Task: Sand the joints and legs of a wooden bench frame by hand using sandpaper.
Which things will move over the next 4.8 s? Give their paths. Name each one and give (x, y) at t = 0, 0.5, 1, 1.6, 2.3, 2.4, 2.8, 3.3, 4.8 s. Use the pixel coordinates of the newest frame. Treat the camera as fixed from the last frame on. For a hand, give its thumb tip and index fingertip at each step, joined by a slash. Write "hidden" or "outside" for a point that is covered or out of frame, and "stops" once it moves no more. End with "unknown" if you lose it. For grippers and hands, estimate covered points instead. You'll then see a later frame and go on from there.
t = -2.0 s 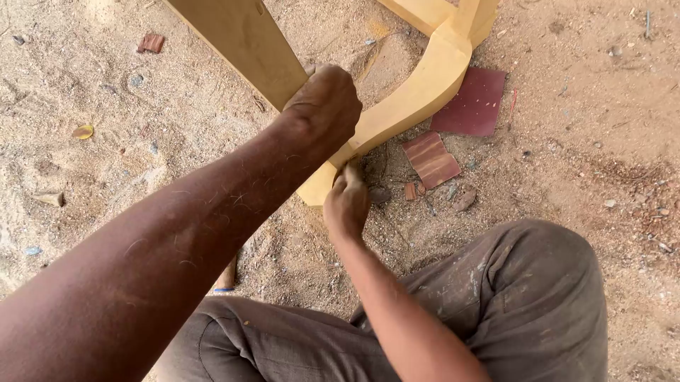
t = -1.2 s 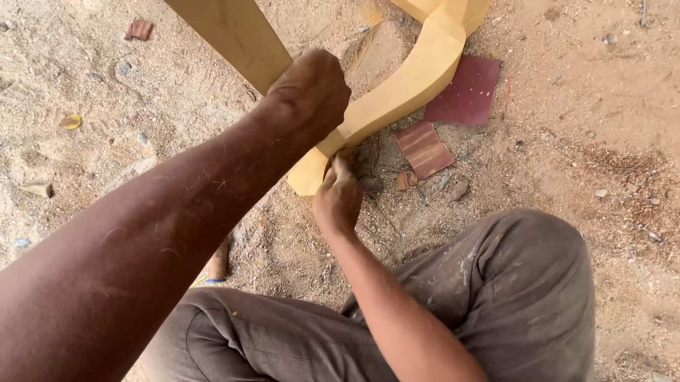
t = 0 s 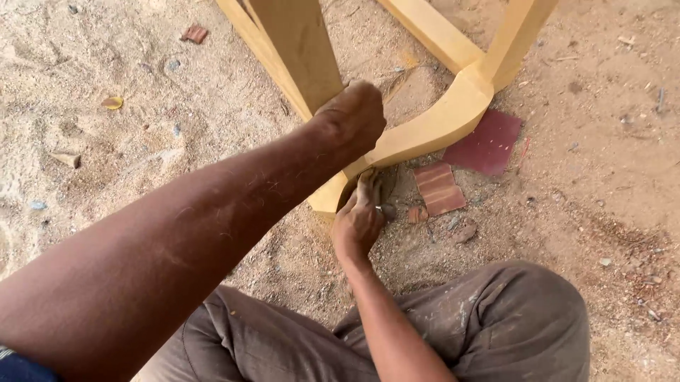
left hand: (324, 130)/(332, 125) (330, 129)/(335, 123) (353, 100)/(354, 103) (323, 114)/(328, 115) (333, 130)/(332, 128) (324, 124)/(330, 123) (330, 123)/(331, 122) (322, 112)/(324, 113) (327, 134)/(331, 124)
right hand: (356, 192)/(361, 176) (353, 194)/(361, 170) (342, 213)/(355, 186) (339, 212)/(355, 182) (363, 183)/(376, 163) (344, 199)/(360, 171) (349, 191)/(365, 170) (342, 208)/(356, 181) (348, 199)/(360, 176)

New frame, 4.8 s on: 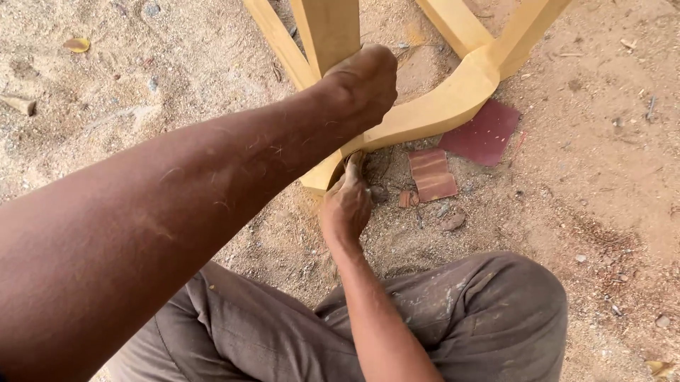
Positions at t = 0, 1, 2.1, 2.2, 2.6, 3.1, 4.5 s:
left hand: (333, 98)/(339, 87) (338, 83)/(336, 76) (333, 79)/(340, 80) (340, 79)/(343, 82) (346, 67)/(337, 72) (349, 77)/(341, 80) (344, 74)/(338, 78)
right hand: (345, 173)/(360, 150) (344, 171)/(358, 148) (359, 158)/(352, 148) (346, 171)/(365, 149) (352, 170)/(360, 152) (340, 180)/(350, 159) (349, 182)/(351, 168)

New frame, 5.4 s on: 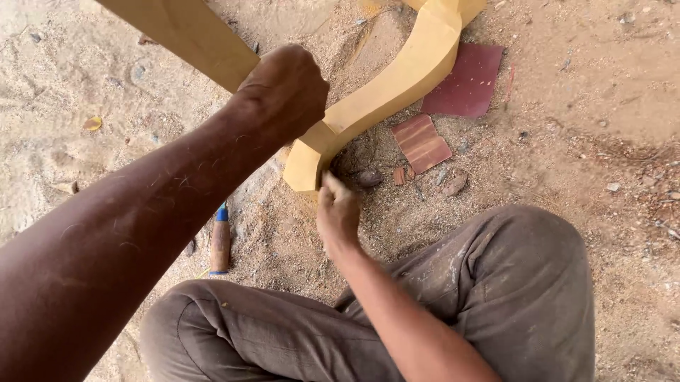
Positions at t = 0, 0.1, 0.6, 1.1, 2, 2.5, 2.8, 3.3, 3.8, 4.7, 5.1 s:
small folded red sandpaper: (323, 178) (317, 181) (313, 165) hidden hidden hidden hidden (319, 140) (320, 141) (321, 144) (352, 130)
left hand: (270, 91)/(262, 101) (271, 87)/(263, 95) (265, 97)/(262, 98) (252, 94)/(248, 95) (257, 89)/(250, 91) (262, 99)/(254, 99) (261, 101)/(254, 98) (245, 86)/(242, 82) (256, 88)/(249, 91) (262, 93)/(254, 96) (266, 99)/(257, 101)
right hand: (329, 191)/(328, 179) (317, 192)/(322, 179) (313, 179)/(317, 161) (327, 140)/(329, 131) (317, 145)/(322, 128) (361, 119)/(377, 109) (361, 110)/(377, 102) (322, 135)/(337, 126) (344, 131)/(357, 121) (322, 144)/(339, 126) (339, 138)/(358, 129)

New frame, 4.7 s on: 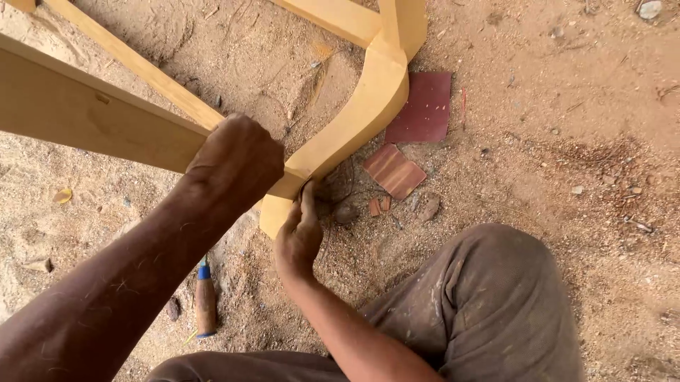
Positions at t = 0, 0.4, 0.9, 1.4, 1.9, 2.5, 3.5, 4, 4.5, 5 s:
small folded red sandpaper: (303, 192) (330, 174) (311, 188) (332, 174) hidden hidden hidden hidden hidden hidden
left hand: (240, 161)/(233, 166) (244, 165)/(237, 170) (244, 164)/(237, 167) (237, 164)/(232, 167) (232, 162)/(227, 164) (227, 155)/(221, 160) (246, 159)/(241, 157) (247, 159)/(241, 161) (238, 160)/(228, 162) (236, 157)/(232, 159)
right hand: (303, 193)/(317, 172) (318, 185)/(335, 171) (313, 194)/(329, 176) (322, 186)/(337, 173) (301, 200)/(317, 174) (317, 173)/(332, 154) (341, 149)/(358, 134) (310, 181)/(325, 157) (313, 174)/(325, 158) (308, 184)/(325, 168)

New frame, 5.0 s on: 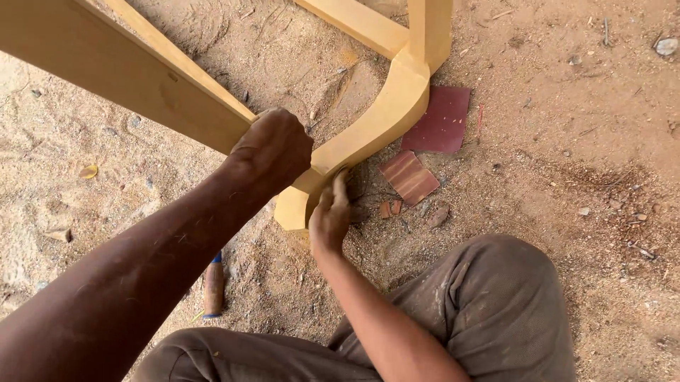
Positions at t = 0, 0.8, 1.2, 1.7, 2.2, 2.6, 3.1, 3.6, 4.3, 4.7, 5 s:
small folded red sandpaper: hidden (308, 208) (315, 225) (394, 207) (399, 195) (402, 190) (416, 192) (418, 196) (405, 222) (497, 95) (454, 102)
left hand: (268, 153)/(264, 155) (267, 159)/(266, 157) (293, 157)/(284, 158) (335, 242)/(341, 197) (327, 293)/(322, 243) (312, 265)/(327, 224) (328, 294)/(331, 271) (312, 246)/(337, 205) (342, 325)/(334, 308) outside (172, 374)/(141, 360)
right hand: (328, 185)/(345, 172) (307, 222)/(312, 201) (324, 240)/(320, 223) (420, 214)/(408, 186) (421, 198)/(414, 170) (427, 188)/(421, 166) (416, 188)/(420, 170) (439, 180)/(427, 176) (406, 225)/(408, 202) (476, 120)/(485, 90) (309, 166)/(307, 137)

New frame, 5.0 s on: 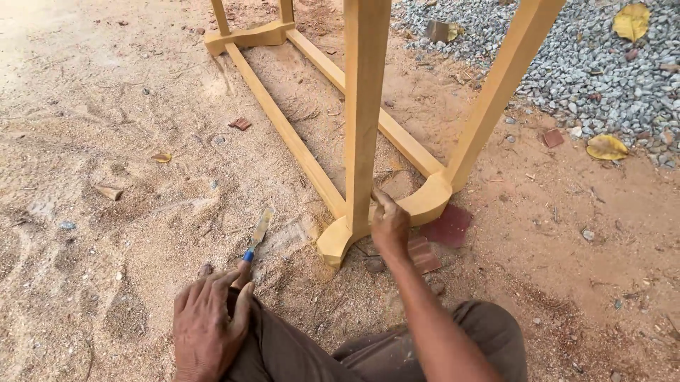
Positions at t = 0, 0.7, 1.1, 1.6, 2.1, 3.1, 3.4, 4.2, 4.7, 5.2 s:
small folded red sandpaper: (476, 196) (426, 190) (425, 214) (422, 247) (415, 259) (383, 257) (368, 259) (316, 247) stops
left hand: (250, 290)/(232, 271) (251, 285)/(235, 272) (251, 284)/(235, 272) (243, 284)/(229, 272) (240, 294)/(225, 280) (342, 258)/(311, 246) (359, 278)/(342, 264) (311, 254)/(310, 250) (325, 262)/(313, 244) (319, 264)/(310, 239)
right hand: (376, 202)/(382, 185) (389, 202)/(394, 188) (394, 214)/(397, 195) (424, 252)/(425, 246) (416, 261)/(417, 257) (384, 257)/(387, 254) (375, 261)/(376, 253) (368, 254)/(368, 248) (372, 243)/(366, 245) (375, 242)/(366, 246)

